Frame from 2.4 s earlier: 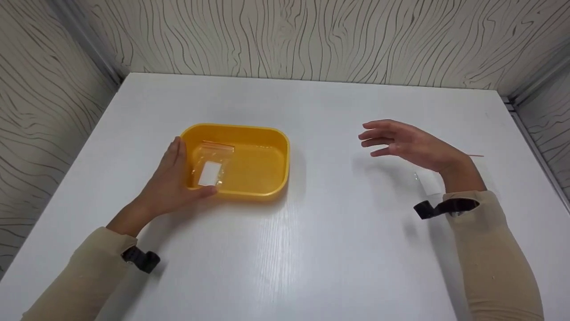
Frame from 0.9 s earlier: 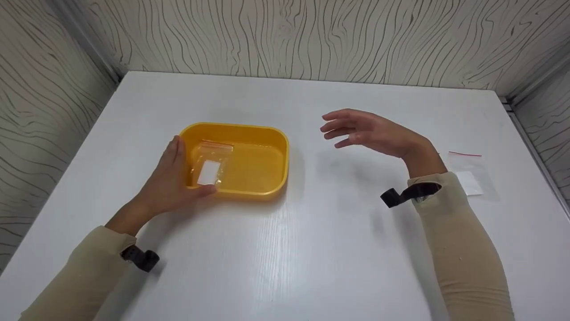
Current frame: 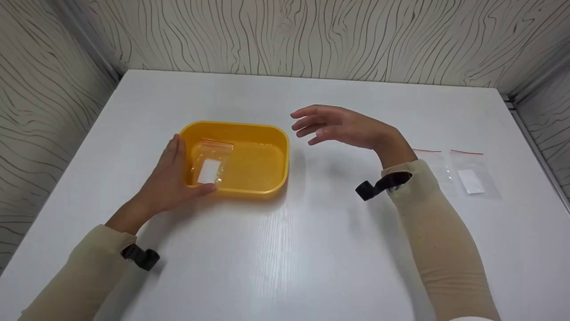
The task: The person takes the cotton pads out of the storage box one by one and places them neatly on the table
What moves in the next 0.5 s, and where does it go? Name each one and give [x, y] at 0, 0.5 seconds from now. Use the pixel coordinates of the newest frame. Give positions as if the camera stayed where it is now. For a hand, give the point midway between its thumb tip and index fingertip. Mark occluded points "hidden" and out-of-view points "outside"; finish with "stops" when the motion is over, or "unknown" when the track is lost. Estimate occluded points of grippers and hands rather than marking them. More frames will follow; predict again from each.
right hand: [310, 134] [293, 132]

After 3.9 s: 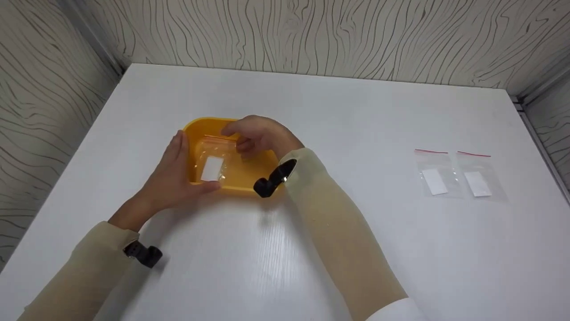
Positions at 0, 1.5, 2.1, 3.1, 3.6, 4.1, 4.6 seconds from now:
right hand: [233, 143] [225, 143] [224, 150] [224, 160] stops

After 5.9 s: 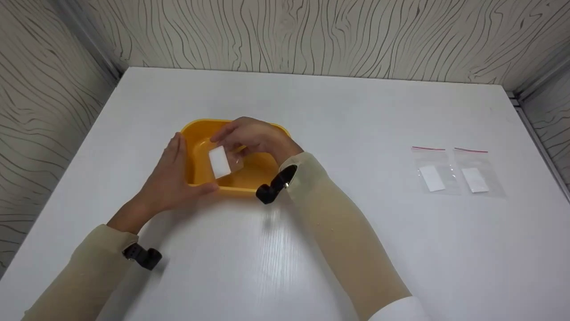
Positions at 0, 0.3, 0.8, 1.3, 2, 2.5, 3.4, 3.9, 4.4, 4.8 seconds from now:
clear zip bag with white cotton pad: [222, 158] [222, 155] [225, 152] [229, 152] [238, 150] [248, 146] [264, 141] [281, 140] [299, 144] [312, 146]
right hand: [225, 152] [226, 149] [231, 146] [235, 148] [245, 146] [256, 142] [274, 137] [291, 136] [309, 140] [322, 142]

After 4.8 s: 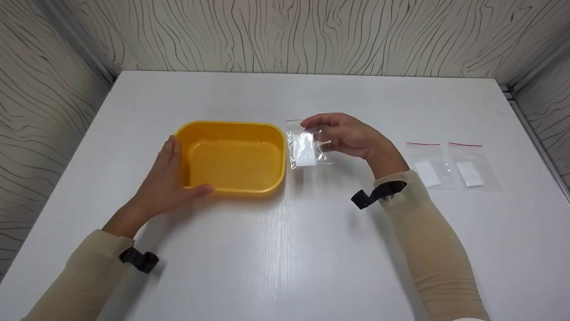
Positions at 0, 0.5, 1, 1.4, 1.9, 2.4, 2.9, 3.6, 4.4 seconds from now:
clear zip bag with white cotton pad: [306, 144] [320, 143] [333, 144] [344, 146] [357, 148] [369, 154] [379, 161] [380, 168] [381, 166]
right hand: [316, 141] [331, 140] [344, 141] [354, 144] [368, 146] [379, 152] [388, 160] [386, 168] [389, 164]

